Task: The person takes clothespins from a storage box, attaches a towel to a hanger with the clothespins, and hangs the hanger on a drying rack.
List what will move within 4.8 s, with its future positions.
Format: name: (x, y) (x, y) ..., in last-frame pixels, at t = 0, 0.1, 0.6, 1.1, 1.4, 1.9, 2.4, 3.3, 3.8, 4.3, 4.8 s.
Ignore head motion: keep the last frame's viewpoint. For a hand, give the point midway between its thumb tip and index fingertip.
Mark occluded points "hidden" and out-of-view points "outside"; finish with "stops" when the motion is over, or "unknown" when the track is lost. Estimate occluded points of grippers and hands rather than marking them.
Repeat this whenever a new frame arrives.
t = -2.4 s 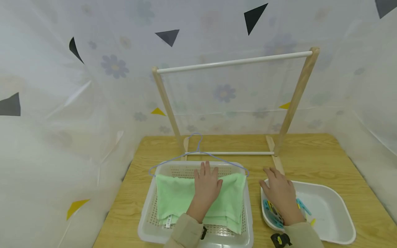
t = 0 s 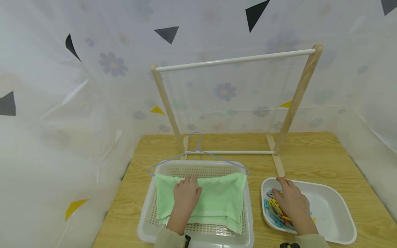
left hand: (200, 184) (200, 185) (195, 184) (190, 186) (187, 189) (181, 190) (173, 196) (165, 204) (161, 206) (151, 206) (145, 211)
right hand: (276, 185) (276, 185) (279, 186) (280, 187) (280, 188) (280, 189) (281, 190) (282, 190) (283, 191) (284, 192) (285, 193)

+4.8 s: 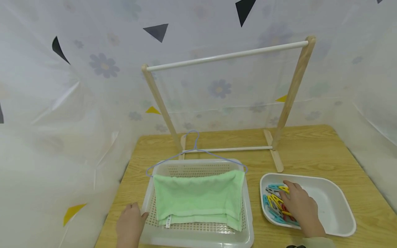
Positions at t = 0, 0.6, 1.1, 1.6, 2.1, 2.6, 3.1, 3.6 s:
left hand: (144, 212) (140, 219) (141, 223) (141, 224) (140, 227) stops
right hand: (284, 189) (284, 189) (284, 190) (285, 190) (286, 191) (288, 197) (287, 208) (286, 212)

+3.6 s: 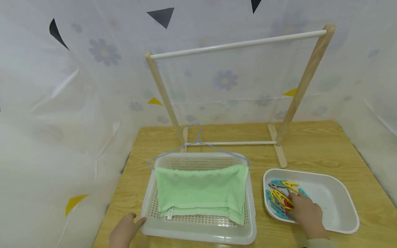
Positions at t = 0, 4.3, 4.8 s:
right hand: (289, 208) (294, 191) (292, 189)

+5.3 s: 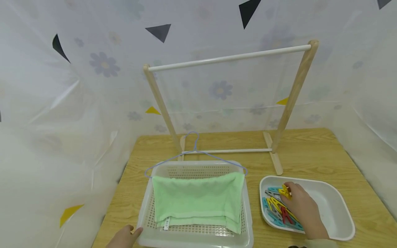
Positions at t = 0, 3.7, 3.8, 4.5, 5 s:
yellow clothespin: (285, 191) (268, 179) (268, 178) (265, 178) (263, 178)
right hand: (285, 193) (267, 177) (267, 177) (263, 176) (262, 176)

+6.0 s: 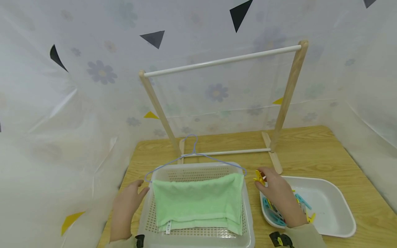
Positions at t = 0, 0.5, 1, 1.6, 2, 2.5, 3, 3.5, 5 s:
yellow clothespin: (259, 178) (259, 178) (258, 178) (254, 178) (252, 178) (251, 179) (250, 180) (248, 180) (243, 181)
left hand: (147, 186) (151, 182) (154, 178) (160, 174) (162, 173) (164, 172) (167, 170) (170, 170) (175, 169)
right hand: (258, 176) (257, 177) (256, 178) (253, 177) (252, 178) (250, 179) (248, 180) (246, 179) (242, 181)

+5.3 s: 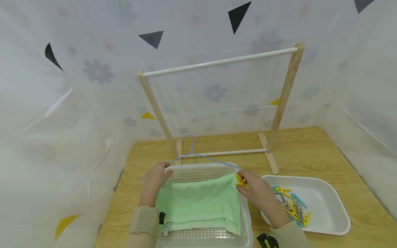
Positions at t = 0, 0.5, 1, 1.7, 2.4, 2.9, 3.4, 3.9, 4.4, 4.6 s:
left hand: (173, 169) (175, 169) (175, 169) (176, 164) stops

